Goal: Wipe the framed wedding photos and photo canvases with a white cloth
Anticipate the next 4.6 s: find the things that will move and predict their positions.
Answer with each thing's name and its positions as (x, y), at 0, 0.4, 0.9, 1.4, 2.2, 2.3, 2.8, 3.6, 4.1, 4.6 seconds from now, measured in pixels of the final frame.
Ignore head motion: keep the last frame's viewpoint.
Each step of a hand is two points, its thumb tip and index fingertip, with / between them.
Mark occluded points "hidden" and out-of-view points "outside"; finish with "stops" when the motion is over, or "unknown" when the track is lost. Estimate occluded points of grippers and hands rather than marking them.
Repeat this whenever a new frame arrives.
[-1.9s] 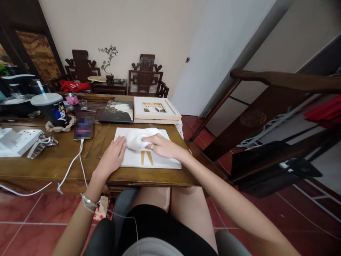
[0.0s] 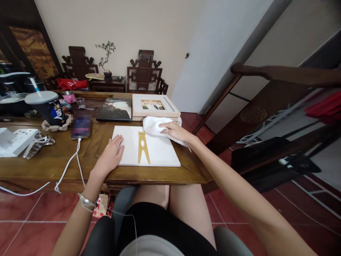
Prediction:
white cloth: (157, 127) (170, 161) (158, 129) (170, 159) (149, 139) (150, 149) (147, 131) (145, 148) (142, 132) (141, 149)
right hand: (162, 132)/(160, 135) (187, 178)/(178, 178) (162, 133)/(158, 136) (186, 175)/(177, 174) (151, 153)/(142, 155) (156, 165)/(146, 169) (148, 140)/(145, 144) (153, 164)/(146, 168) (137, 147)/(131, 145) (150, 163)/(143, 169)

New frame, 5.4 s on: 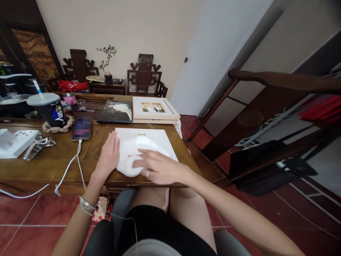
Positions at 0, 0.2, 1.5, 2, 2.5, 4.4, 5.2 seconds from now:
white cloth: (135, 154) (140, 146) hidden hidden (166, 148) (156, 131) hidden
left hand: (118, 139)/(119, 132) (125, 144)/(126, 139) (124, 147)/(126, 141) stops
right hand: (143, 168)/(134, 173) (149, 155)/(143, 158) unknown

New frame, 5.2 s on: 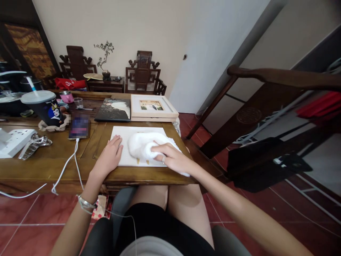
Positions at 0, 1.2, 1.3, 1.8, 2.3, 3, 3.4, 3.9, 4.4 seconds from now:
white cloth: hidden (142, 135) (140, 129) (141, 154) (142, 129) (139, 134) (123, 125) (159, 136) (159, 131)

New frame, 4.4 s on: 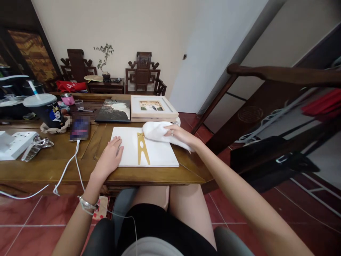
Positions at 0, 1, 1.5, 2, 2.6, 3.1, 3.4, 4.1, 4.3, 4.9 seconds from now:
white cloth: (159, 132) (162, 140) (163, 143) (165, 148) (167, 156) (153, 129) (150, 140) (142, 128) (142, 132) (140, 136)
right hand: (166, 134)/(166, 137) (170, 145)/(170, 147) (168, 154)/(175, 159) unknown

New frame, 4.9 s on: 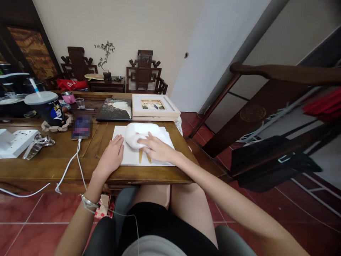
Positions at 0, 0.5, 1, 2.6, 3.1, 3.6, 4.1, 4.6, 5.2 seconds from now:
white cloth: (142, 134) (129, 146) (138, 131) (158, 128) (169, 151) (158, 130) (168, 152) (159, 129) (169, 157)
left hand: (124, 146)/(126, 139) (102, 132)/(111, 126) (125, 145)/(127, 139) stops
right hand: (144, 147)/(136, 148) (128, 162)/(119, 163) (140, 134)/(135, 138) (164, 127)/(159, 129) (176, 165)/(175, 169) (162, 129)/(157, 128) (178, 167)/(173, 169) (165, 128)/(158, 125) (182, 170)/(180, 173)

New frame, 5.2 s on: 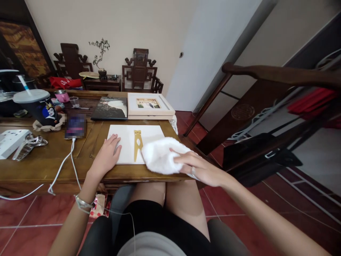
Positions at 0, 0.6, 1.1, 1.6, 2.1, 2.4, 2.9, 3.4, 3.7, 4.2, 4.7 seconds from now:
white cloth: (164, 155) (149, 126) (143, 157) (141, 128) (140, 146) (142, 128) (137, 149) (120, 124) (130, 124) (163, 150) (154, 126)
left hand: (121, 146)/(122, 139) (121, 146)/(121, 137) (119, 145)/(121, 138) (119, 145)/(122, 138) (119, 145)/(121, 138) (117, 139)/(117, 131) (121, 141)/(118, 132) (121, 146)/(121, 137) stops
right hand: (175, 167)/(174, 171) (148, 127)/(142, 128) (152, 178)/(145, 184) (135, 139)/(128, 138) (147, 156)/(145, 164) (129, 138)/(124, 136) (145, 161)/(142, 168) (120, 126)/(114, 128) (132, 124)/(128, 128) (175, 159)/(169, 158) (162, 127)/(158, 131)

